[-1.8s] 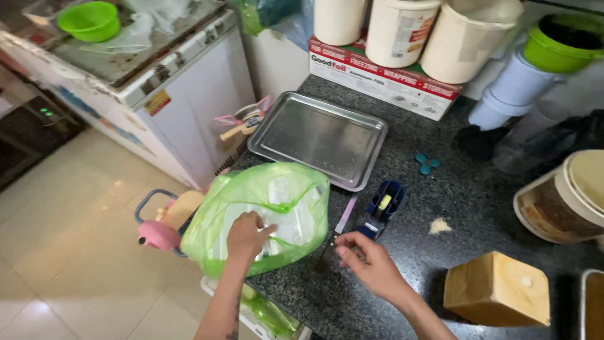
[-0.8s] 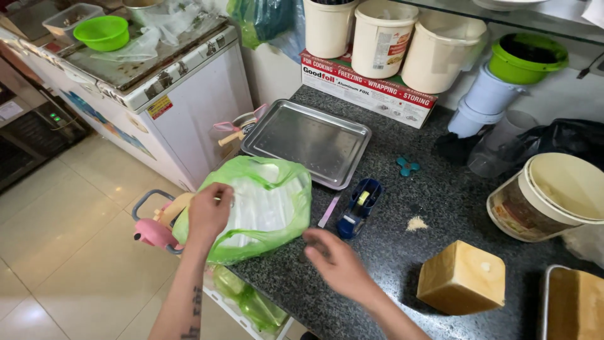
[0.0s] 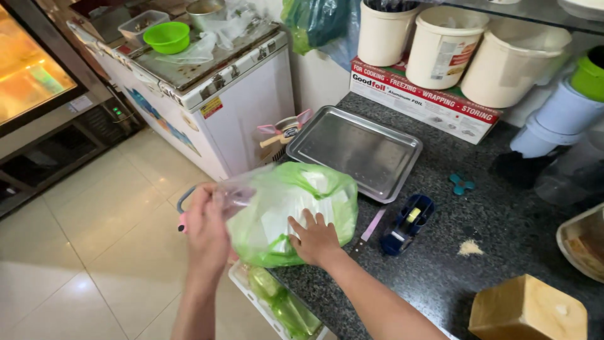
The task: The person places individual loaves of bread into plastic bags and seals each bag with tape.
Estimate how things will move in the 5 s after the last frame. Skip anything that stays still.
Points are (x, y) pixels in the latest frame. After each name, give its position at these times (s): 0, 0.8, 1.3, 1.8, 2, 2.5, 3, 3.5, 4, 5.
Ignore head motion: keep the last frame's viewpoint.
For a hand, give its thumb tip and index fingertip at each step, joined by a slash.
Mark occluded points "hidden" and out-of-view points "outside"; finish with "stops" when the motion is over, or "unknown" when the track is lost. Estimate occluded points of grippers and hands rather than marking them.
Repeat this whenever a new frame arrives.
clear plastic bag: (241, 192) (443, 299) outside outside outside outside outside outside outside outside
left hand: (226, 192)/(240, 190) (425, 262)/(429, 275) (541, 306)/(543, 300) outside outside outside (594, 308)/outside (596, 332)/outside (528, 321)/(524, 322) (478, 296)/(485, 299)
right hand: (290, 236)/(289, 220) (478, 276)/(480, 269) outside outside outside outside outside outside outside (516, 337)/(506, 323)

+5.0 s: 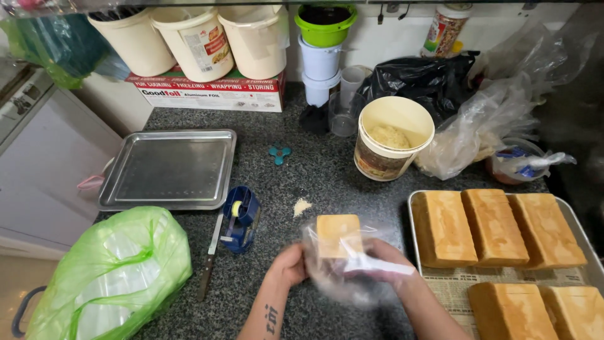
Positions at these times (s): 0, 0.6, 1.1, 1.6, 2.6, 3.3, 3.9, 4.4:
clear plastic bag: (353, 264) (361, 223) (334, 203) (339, 221) (335, 226) (337, 234) (335, 238) (337, 240)
left hand: (313, 244)/(319, 243) (336, 224)/(327, 192) (285, 207)/(288, 195) (306, 242)/(321, 238) (303, 239)/(321, 233) (308, 243)/(318, 225) (303, 243)/(319, 234) (308, 243)/(317, 229)
right hand: (347, 259)/(342, 250) (372, 241)/(376, 219) (389, 219)/(380, 211) (373, 237)/(344, 231) (375, 233)/(351, 222) (371, 234)/(354, 216) (367, 242)/(349, 229) (367, 242)/(360, 224)

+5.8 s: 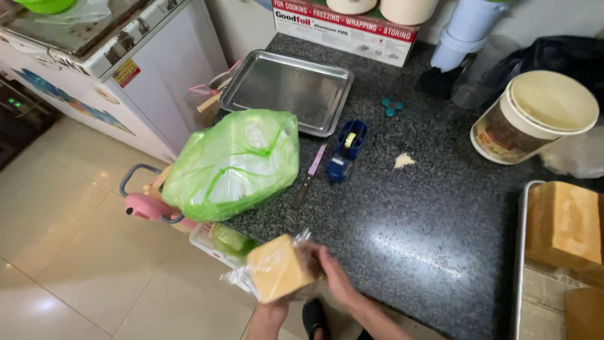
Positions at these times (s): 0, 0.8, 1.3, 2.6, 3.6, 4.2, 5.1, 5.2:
bread loaf: (280, 268) (435, 216) (435, 216) (443, 218) (449, 217) (449, 217) (456, 206) (458, 205)
clear plastic bag: (276, 270) (450, 218) (464, 194) (452, 198) (466, 196) (463, 193) (464, 188) (466, 188)
left hand: (282, 263)/(287, 256) (418, 203)/(413, 212) (431, 164)/(420, 160) (413, 252)/(405, 219) (461, 173)/(440, 164) (444, 222)/(404, 182) (460, 228)/(459, 204) (466, 234)/(461, 204)
right hand: (322, 249)/(302, 244) (495, 239)/(497, 240) (518, 195)/(517, 192) (485, 242)/(458, 222) (503, 192)/(515, 171) (462, 232)/(510, 207) (473, 217)/(475, 217) (476, 218)/(477, 217)

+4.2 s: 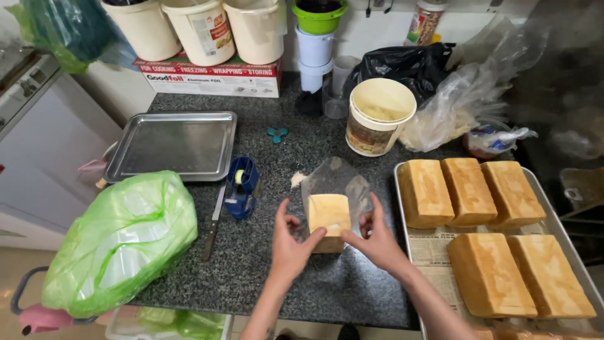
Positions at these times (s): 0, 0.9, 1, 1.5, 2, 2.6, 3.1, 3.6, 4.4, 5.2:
clear plastic bag: (333, 196) (328, 193) (329, 193) (331, 195) (331, 198) (325, 221) (323, 222) (322, 215) (325, 210) (324, 221)
left hand: (322, 229)/(285, 203) (334, 229)/(330, 208) (339, 233)/(330, 208) (345, 238)/(340, 217) (330, 241)/(334, 238) (334, 187)/(335, 187) (332, 189)/(334, 189) (325, 190)/(331, 179) (333, 172)/(336, 171) (339, 193)/(342, 188)
right hand: (343, 231)/(374, 195) (342, 216)/(345, 215) (344, 216)/(346, 215) (340, 220)/(340, 215) (335, 240)/(331, 221) (327, 234)/(327, 225) (324, 234)/(326, 221) (323, 236)/(326, 221) (323, 237)/(324, 219) (318, 245)/(324, 223)

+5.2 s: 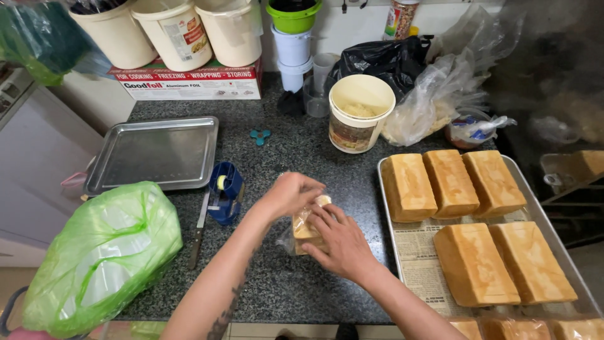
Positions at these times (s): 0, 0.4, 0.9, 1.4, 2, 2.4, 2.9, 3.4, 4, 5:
bread loaf: (310, 227) (316, 227) (313, 218) (297, 225) (294, 226) (289, 227) (286, 225) (287, 226) (287, 225) (292, 223)
clear plastic bag: (309, 223) (316, 227) (313, 218) (297, 225) (294, 226) (288, 227) (285, 225) (286, 226) (286, 225) (292, 223)
strip of clear tape: hidden hidden hidden hidden hidden hidden (217, 206) (216, 214) (210, 216) (286, 233)
left hand: (322, 193)/(325, 188) (315, 217)/(327, 206) (312, 246)/(323, 219) (282, 230)/(294, 216) (220, 216)/(209, 208) (225, 201)/(220, 205) (215, 202)/(221, 210) (218, 217)/(217, 229) (208, 216)/(204, 223) (289, 225)/(290, 238)
right hand: (303, 247)/(308, 224) (312, 239)/(315, 220) (315, 238)/(326, 221) (299, 245)/(287, 209) (299, 250)/(285, 218) (297, 248)/(284, 218) (295, 247)/(283, 217) (294, 248)/(282, 217) (294, 247)/(282, 216) (300, 251)/(285, 218)

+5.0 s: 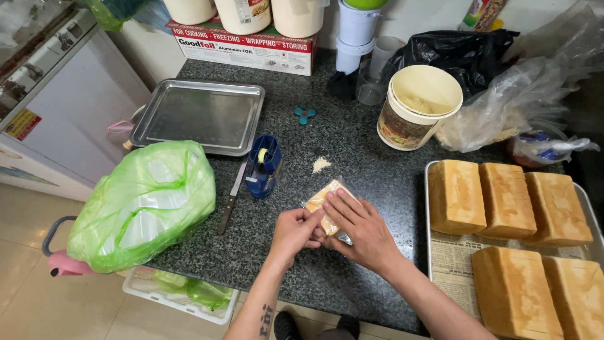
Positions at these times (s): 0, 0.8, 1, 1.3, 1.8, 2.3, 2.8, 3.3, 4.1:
bread loaf: (327, 210) (327, 209) (326, 210) (325, 209) (326, 208) (336, 208) (361, 222) (471, 276) (473, 281)
clear plastic bag: (327, 210) (327, 209) (326, 210) (325, 209) (326, 208) (336, 208) (361, 220) (467, 277) (469, 282)
left hand: (323, 211)/(322, 224) (319, 215)/(316, 228) (312, 222)/(315, 228) (315, 225)/(319, 228) (312, 221)/(301, 214) (319, 219)/(303, 202) (331, 229)/(334, 213) (337, 254)/(343, 244) (351, 259)/(354, 252)
right hand: (330, 239)/(322, 204) (325, 238)/(318, 211) (326, 237)/(317, 210) (327, 236)/(320, 211) (326, 237)/(319, 210) (329, 239)/(362, 191) (359, 220)/(382, 193) (489, 253)/(468, 260) (493, 286)/(506, 262)

